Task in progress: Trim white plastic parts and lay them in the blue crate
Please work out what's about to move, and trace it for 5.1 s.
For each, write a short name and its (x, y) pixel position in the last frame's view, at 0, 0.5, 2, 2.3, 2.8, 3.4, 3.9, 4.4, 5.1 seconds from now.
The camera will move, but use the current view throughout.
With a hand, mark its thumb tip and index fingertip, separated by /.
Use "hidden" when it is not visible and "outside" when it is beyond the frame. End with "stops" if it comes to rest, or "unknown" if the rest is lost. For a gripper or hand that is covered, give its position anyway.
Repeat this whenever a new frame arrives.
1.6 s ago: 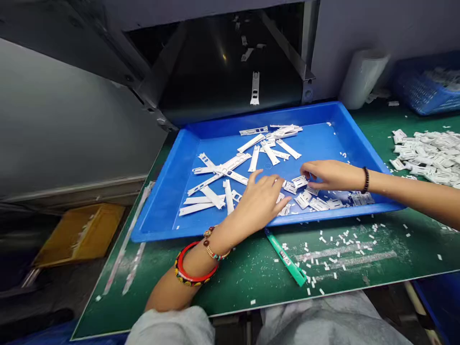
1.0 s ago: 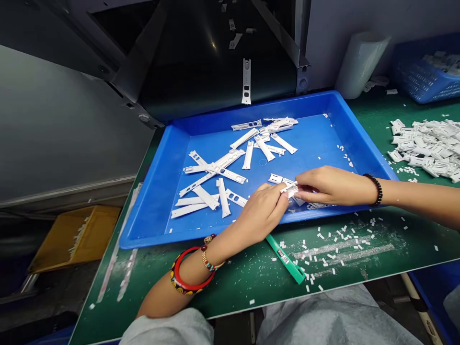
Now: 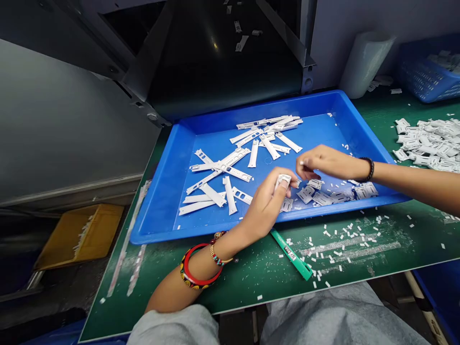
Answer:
bunch of small white plastic parts: (284, 180) (257, 178) (287, 181) (286, 187) (267, 184) (288, 184) (294, 194) (298, 197) (282, 186)
left hand: (288, 180)/(294, 185) (262, 171)/(262, 166) (287, 181)/(288, 196) (288, 185)/(288, 199) (273, 183)/(272, 175) (304, 190)/(301, 193) (308, 199)/(302, 211) (309, 200)/(306, 214) (298, 188)/(296, 186)
right hand: (299, 166)/(308, 182) (281, 184)/(281, 175) (291, 184)/(306, 195) (297, 184)/(316, 192) (301, 188)/(292, 188) (284, 182)/(280, 180) (293, 187)/(304, 188) (311, 194)/(330, 207) (345, 176)/(348, 176)

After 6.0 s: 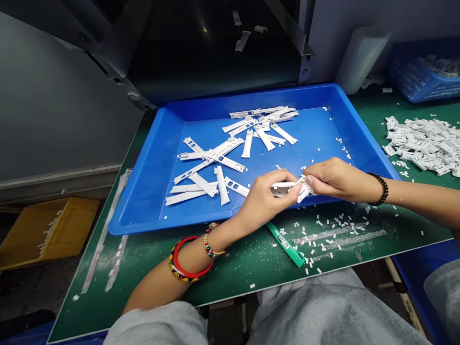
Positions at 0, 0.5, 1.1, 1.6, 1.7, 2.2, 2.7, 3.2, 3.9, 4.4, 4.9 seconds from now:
bunch of small white plastic parts: (285, 187) (304, 204) hidden hidden hidden hidden hidden hidden hidden hidden hidden
bunch of small white plastic parts: hidden hidden hidden hidden hidden hidden (310, 164) (312, 159) (298, 132) (282, 113) (285, 137)
left hand: (301, 186)/(298, 196) (310, 206)/(314, 202) (395, 239)/(383, 164) (308, 183)/(309, 160) (310, 191)/(317, 165) (307, 180)/(305, 176) (315, 180)/(306, 176) (322, 161)/(305, 173) (297, 132)/(297, 146) (280, 114)/(286, 124) (287, 140)/(287, 144)
right hand: (303, 181)/(323, 187) (322, 202)/(289, 192) (354, 139)/(339, 163) outside (451, 121)/(449, 111) (346, 186)/(332, 182) (312, 170)/(314, 170) (317, 170)/(313, 169) (298, 134)/(304, 145) (296, 146)/(302, 153) (292, 146)/(289, 148)

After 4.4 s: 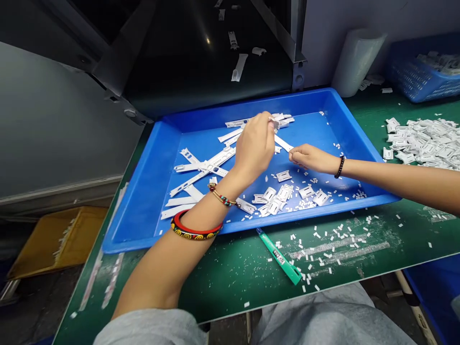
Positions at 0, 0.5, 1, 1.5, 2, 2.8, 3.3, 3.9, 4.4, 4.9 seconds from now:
bunch of small white plastic parts: (274, 125) (279, 147) (287, 149) (289, 149) (276, 134) (285, 158) (289, 149) (282, 139) (287, 139) (283, 139)
left hand: (271, 126)/(278, 134) (281, 150)/(281, 155) (292, 156)/(286, 163) (292, 154)/(291, 164) (280, 141)/(287, 131) (301, 159)/(283, 169) (289, 149)/(287, 160) (286, 142)/(282, 145) (287, 143)/(286, 144) (286, 139)/(283, 144)
right hand: (291, 156)/(297, 163) (286, 157)/(283, 158) (287, 144)/(287, 144) (287, 144)/(289, 144) (291, 147)/(293, 145) (289, 168)/(292, 165) (287, 166)/(306, 174) (283, 153)/(287, 158) (280, 146)/(291, 157) (293, 149)/(294, 153)

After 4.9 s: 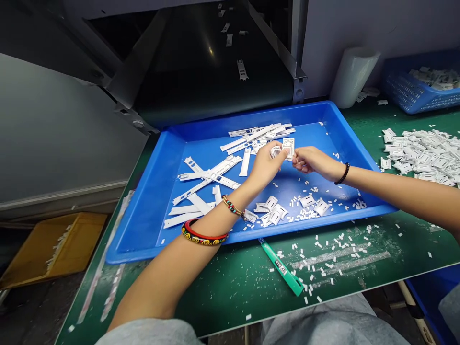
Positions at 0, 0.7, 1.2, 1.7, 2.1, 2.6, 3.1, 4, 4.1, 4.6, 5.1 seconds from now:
bunch of small white plastic parts: (285, 149) (290, 153) (280, 141) (364, 177) hidden hidden hidden hidden hidden hidden hidden
bunch of small white plastic parts: hidden hidden hidden hidden (322, 203) (307, 181) (294, 174) (297, 171) (293, 171) (292, 175) (301, 175)
left hand: (287, 150)/(285, 154) (293, 155)/(293, 160) (283, 141)/(280, 146) (373, 184)/(370, 156) (320, 211)/(322, 199) (299, 182)/(302, 178) (287, 173)/(292, 168) (297, 175)/(293, 163) (296, 175)/(291, 168) (300, 180)/(301, 164) (308, 182)/(302, 187)
right hand: (294, 159)/(295, 163) (299, 151)/(311, 156) (325, 216)/(319, 205) (373, 151)/(355, 155) (452, 130)/(452, 117) (313, 188)/(307, 187) (303, 177)/(301, 180) (296, 181)/(301, 179) (297, 177)/(303, 178) (297, 177)/(300, 188) (303, 174)/(315, 180)

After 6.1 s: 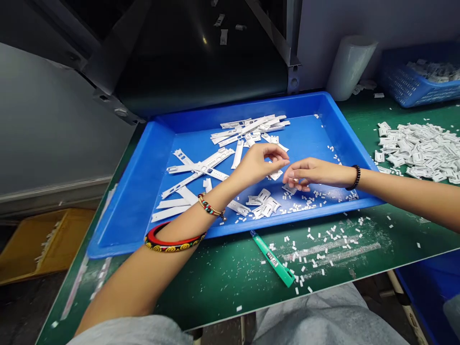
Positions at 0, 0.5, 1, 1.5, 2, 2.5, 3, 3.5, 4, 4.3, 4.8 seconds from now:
bunch of small white plastic parts: hidden hidden (293, 161) (297, 163) (288, 154) (303, 172) hidden hidden hidden hidden hidden
handful of small white plastic clips: hidden hidden hidden hidden (265, 203) (265, 203) (265, 203) (265, 203) (265, 203) (265, 202) (267, 194)
left hand: (287, 164)/(287, 164) (300, 163)/(290, 168) (290, 163)/(286, 167) (292, 163)/(289, 168) (279, 154)/(278, 161) (304, 174)/(300, 177) (277, 170)/(271, 176) (280, 176)/(272, 179) (259, 202)/(248, 193) (253, 214)/(243, 202) (253, 188)/(247, 192)
right hand: (286, 178)/(286, 184) (291, 171)/(297, 175) (295, 163)/(300, 175) (299, 166)/(304, 176) (317, 182)/(310, 205) (306, 177)/(302, 171) (291, 195)/(286, 199) (418, 141)/(424, 138) (355, 232)/(361, 233) (330, 247)/(332, 274) (269, 202)/(276, 191)

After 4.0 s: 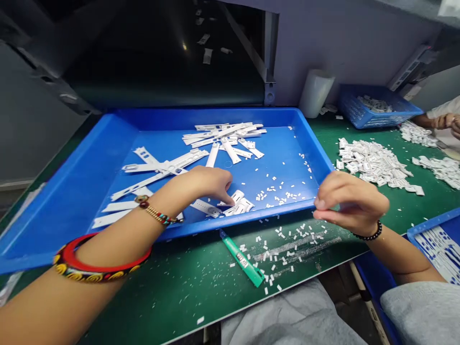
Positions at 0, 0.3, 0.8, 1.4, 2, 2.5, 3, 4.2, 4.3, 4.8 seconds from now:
handful of small white plastic clips: (238, 204) (236, 203) (238, 195) (246, 186) (243, 171) (241, 173) (275, 174) (295, 176) stops
small white plastic part: hidden hidden hidden hidden hidden hidden hidden (245, 127) (254, 128) (253, 162)
left hand: (231, 205)/(220, 196) (223, 219)/(213, 206) (224, 191)/(218, 194) (240, 206)/(241, 197) (239, 187)/(240, 182) (236, 182)/(242, 179) (219, 169)/(224, 175) (222, 171)/(219, 161) stops
right hand: (309, 215)/(313, 216) (291, 234)/(290, 254) (241, 204)/(249, 194) (259, 197)/(251, 187) (251, 172)/(249, 172) (241, 199)/(235, 171) (272, 181)/(274, 182) (248, 131)/(246, 129) (258, 128)/(253, 130) (254, 167)/(249, 161)

